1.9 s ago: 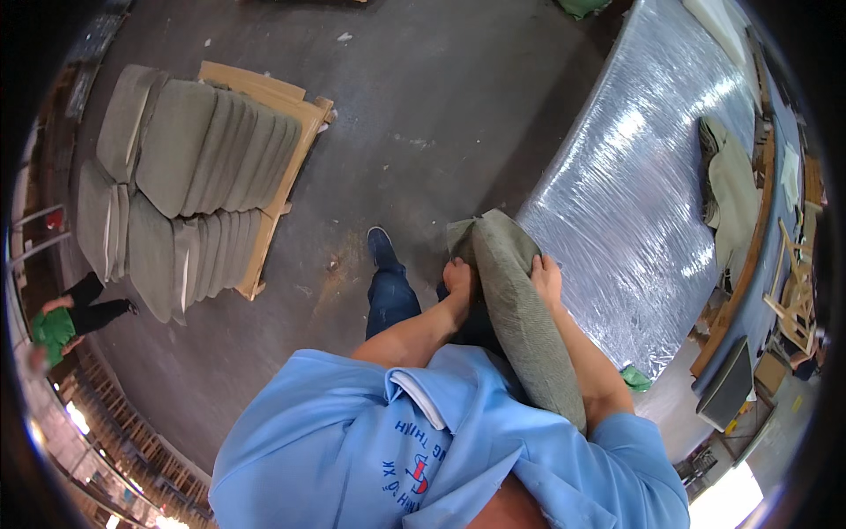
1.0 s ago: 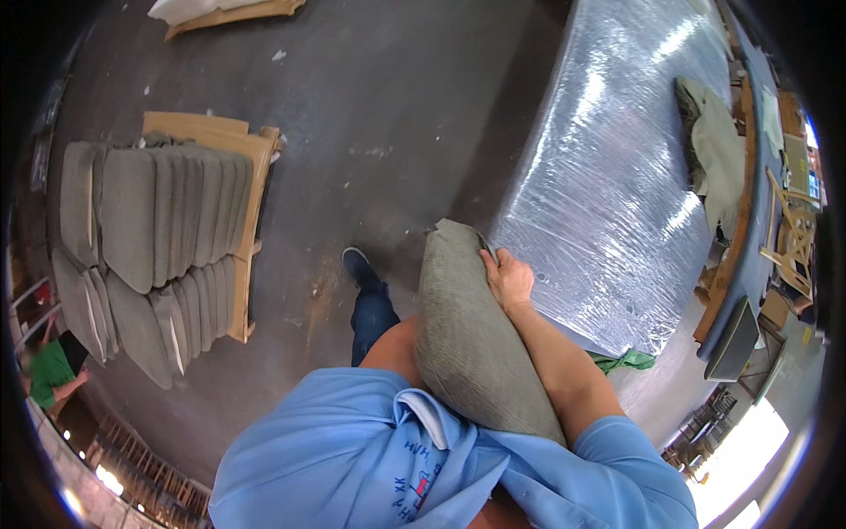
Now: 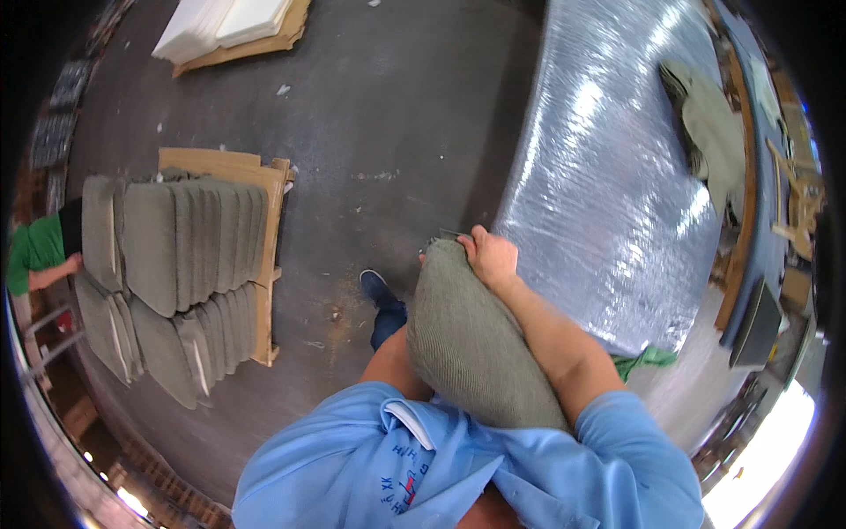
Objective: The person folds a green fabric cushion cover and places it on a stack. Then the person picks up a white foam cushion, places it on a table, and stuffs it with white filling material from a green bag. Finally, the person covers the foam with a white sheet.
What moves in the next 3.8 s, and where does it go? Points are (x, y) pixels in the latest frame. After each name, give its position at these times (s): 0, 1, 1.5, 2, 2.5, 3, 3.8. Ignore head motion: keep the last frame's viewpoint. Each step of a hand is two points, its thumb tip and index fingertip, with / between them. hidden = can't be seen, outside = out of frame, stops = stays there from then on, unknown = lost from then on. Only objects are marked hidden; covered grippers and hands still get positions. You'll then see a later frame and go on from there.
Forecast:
olive green fabric-covered seat cushion: (473, 344) (471, 364) (461, 351) (555, 328) (591, 363) (594, 315) (625, 375)
left hand: (433, 250)/(435, 259) (449, 267)/(457, 260) (434, 246)/(448, 249) (696, 238)/(698, 191) (705, 257)/(710, 227) (707, 218)/(709, 192) (636, 457)/(660, 445)
right hand: (460, 241)/(475, 243) (541, 360)/(521, 368) (540, 351)/(517, 350) (573, 343)/(552, 326) (671, 364)/(674, 314) (718, 276)/(713, 245) (729, 260)/(727, 237)

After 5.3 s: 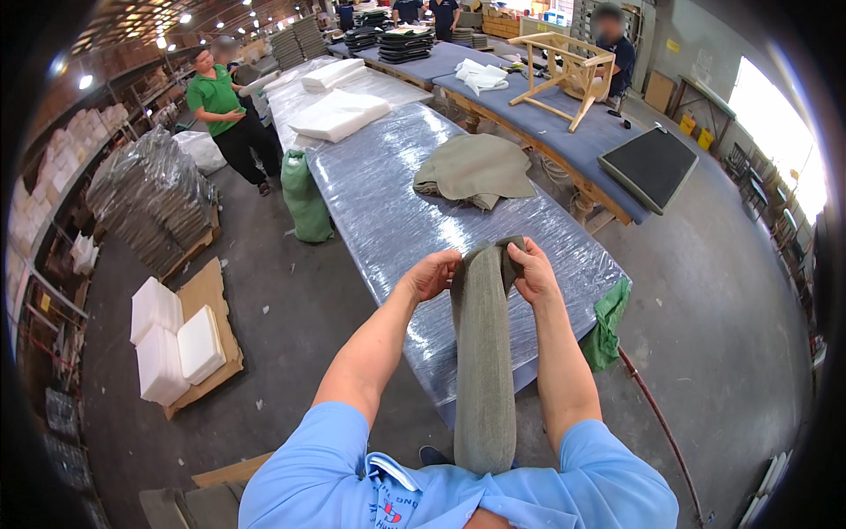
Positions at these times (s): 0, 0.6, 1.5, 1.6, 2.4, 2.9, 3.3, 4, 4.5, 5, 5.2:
olive green fabric-covered seat cushion: (484, 350) (490, 351) (481, 349) (475, 349) (473, 353) (447, 356) (437, 393) (470, 310) (463, 320) (478, 312) (481, 308)
left hand: (456, 238)/(465, 260) (471, 246)/(480, 244) (478, 207)/(474, 225) (474, 210)/(466, 229) (474, 228)/(482, 248) (431, 241)/(436, 246) (356, 370)/(360, 378) (450, 308)/(461, 301) (452, 319)/(442, 289) (470, 263)/(458, 245) (475, 228)/(478, 220)
right hand: (510, 239)/(509, 239) (521, 241)/(511, 246) (496, 244)/(485, 256) (489, 243)/(479, 256) (489, 217)/(496, 233) (534, 309)/(539, 318) (545, 340)/(518, 341) (490, 228)/(457, 263) (491, 275)/(477, 265) (495, 290)/(493, 276) (498, 272)/(496, 259)

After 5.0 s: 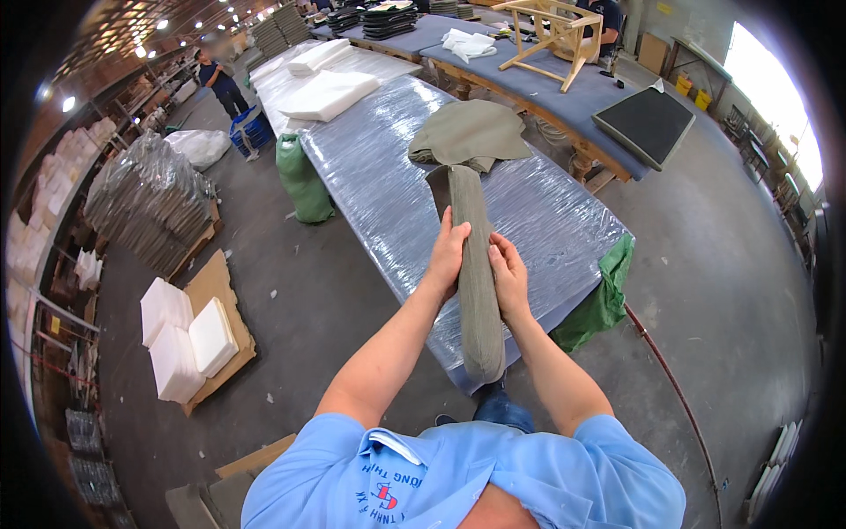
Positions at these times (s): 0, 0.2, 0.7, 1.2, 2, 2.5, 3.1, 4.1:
olive green fabric-covered seat cushion: (476, 271) (479, 267) (485, 265) (499, 266) (494, 253) (495, 259) (489, 254) (489, 250)
left hand: (463, 222)/(452, 207) (466, 188)/(469, 181) (463, 169)/(455, 162) (469, 160)/(468, 165) (466, 144)/(469, 152) (480, 133)/(479, 152) (465, 137)/(491, 164) (464, 165)/(470, 166)
right hand: (491, 248)/(488, 235) (493, 230)/(491, 218) (483, 163)/(480, 171) (503, 162)/(496, 169) (495, 158)/(486, 172) (496, 166)/(490, 177) (495, 139)/(493, 154) (489, 147)/(491, 163)

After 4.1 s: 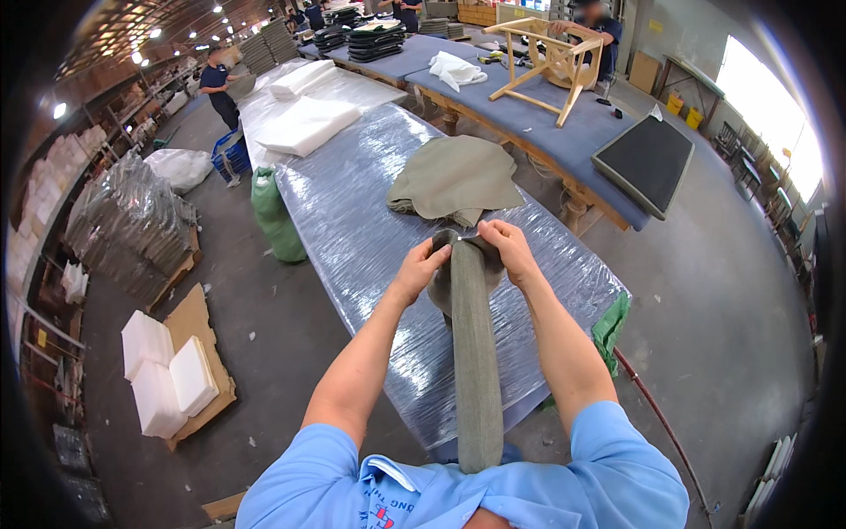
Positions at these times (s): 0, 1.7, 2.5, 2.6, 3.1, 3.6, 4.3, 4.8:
olive green fabric-covered seat cushion: (475, 346) (471, 346) (435, 391) (462, 384) (453, 395) (458, 439) (463, 461) (470, 464)
left hand: (449, 244)/(456, 241) (464, 224)/(454, 230) (335, 375)/(352, 371) (366, 389)/(383, 386) (366, 409)/(384, 409) (391, 423)/(393, 426) (406, 398)/(401, 397) (410, 401)/(408, 395)
right hand: (480, 223)/(481, 241) (458, 203)/(463, 216) (539, 329)/(524, 335) (565, 322)/(548, 323) (570, 301)/(545, 303) (578, 367)/(560, 373) (445, 396)/(449, 386) (435, 396)/(446, 393)

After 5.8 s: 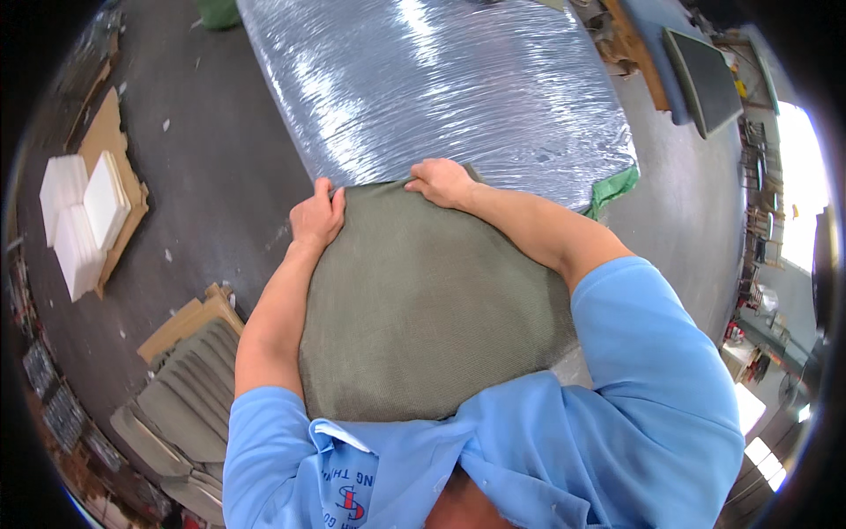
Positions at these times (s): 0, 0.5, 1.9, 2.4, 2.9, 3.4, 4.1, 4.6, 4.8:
olive green fabric-covered seat cushion: (426, 302) (432, 296) (380, 184) (471, 165) (451, 280) (433, 275) (426, 279) stops
left hand: (339, 194)/(325, 190) (331, 259)/(295, 264) (309, 211)/(317, 202) (345, 79)/(349, 92) (407, 198)/(394, 191) (380, 185)/(371, 176) (376, 172)/(367, 175) (361, 194)/(341, 208) (361, 184)/(342, 200)
right hand: (406, 185)/(416, 180) (470, 215)/(487, 208) (482, 216)/(475, 117) (588, 241)/(585, 188) (516, 394)/(494, 359) (429, 166)/(420, 139) (393, 170)/(405, 165) (422, 166)/(433, 164) (418, 158)/(430, 158)

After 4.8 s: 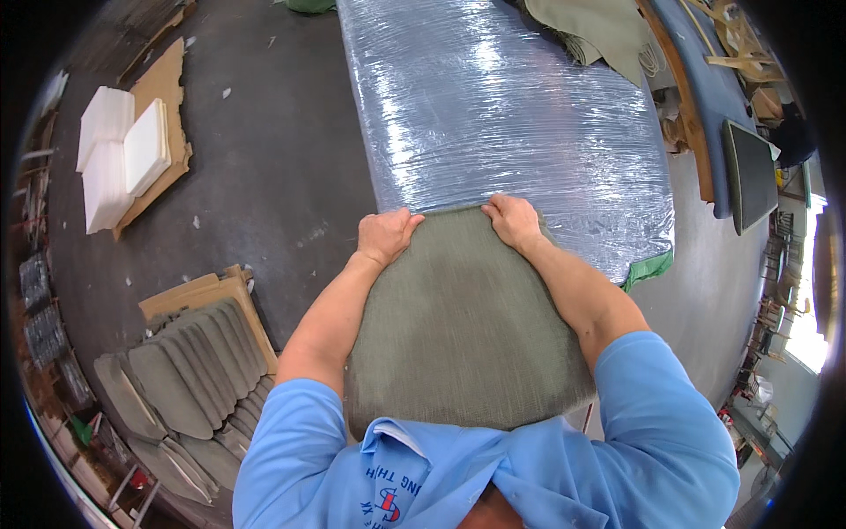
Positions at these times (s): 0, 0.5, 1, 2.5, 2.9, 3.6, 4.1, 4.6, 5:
olive green fabric-covered seat cushion: (463, 320) (471, 323) (477, 316) (502, 273) (481, 236) (640, 313) (641, 313) (551, 244) (440, 283)
left hand: (424, 214)/(401, 223) (400, 229)/(374, 238) (363, 236)/(333, 218) (249, 290)/(300, 273) (253, 259)/(289, 231) (634, 376)/(673, 235) (613, 434)/(646, 413) (626, 415)/(617, 401) (331, 356)/(338, 307)
right hand: (484, 203)/(494, 205) (502, 211)/(506, 207) (532, 208)/(548, 187) (679, 252)/(620, 234) (651, 210)/(601, 206) (757, 212)/(700, 117) (689, 189)/(651, 142) (595, 111)/(566, 104) (536, 228)/(515, 224)

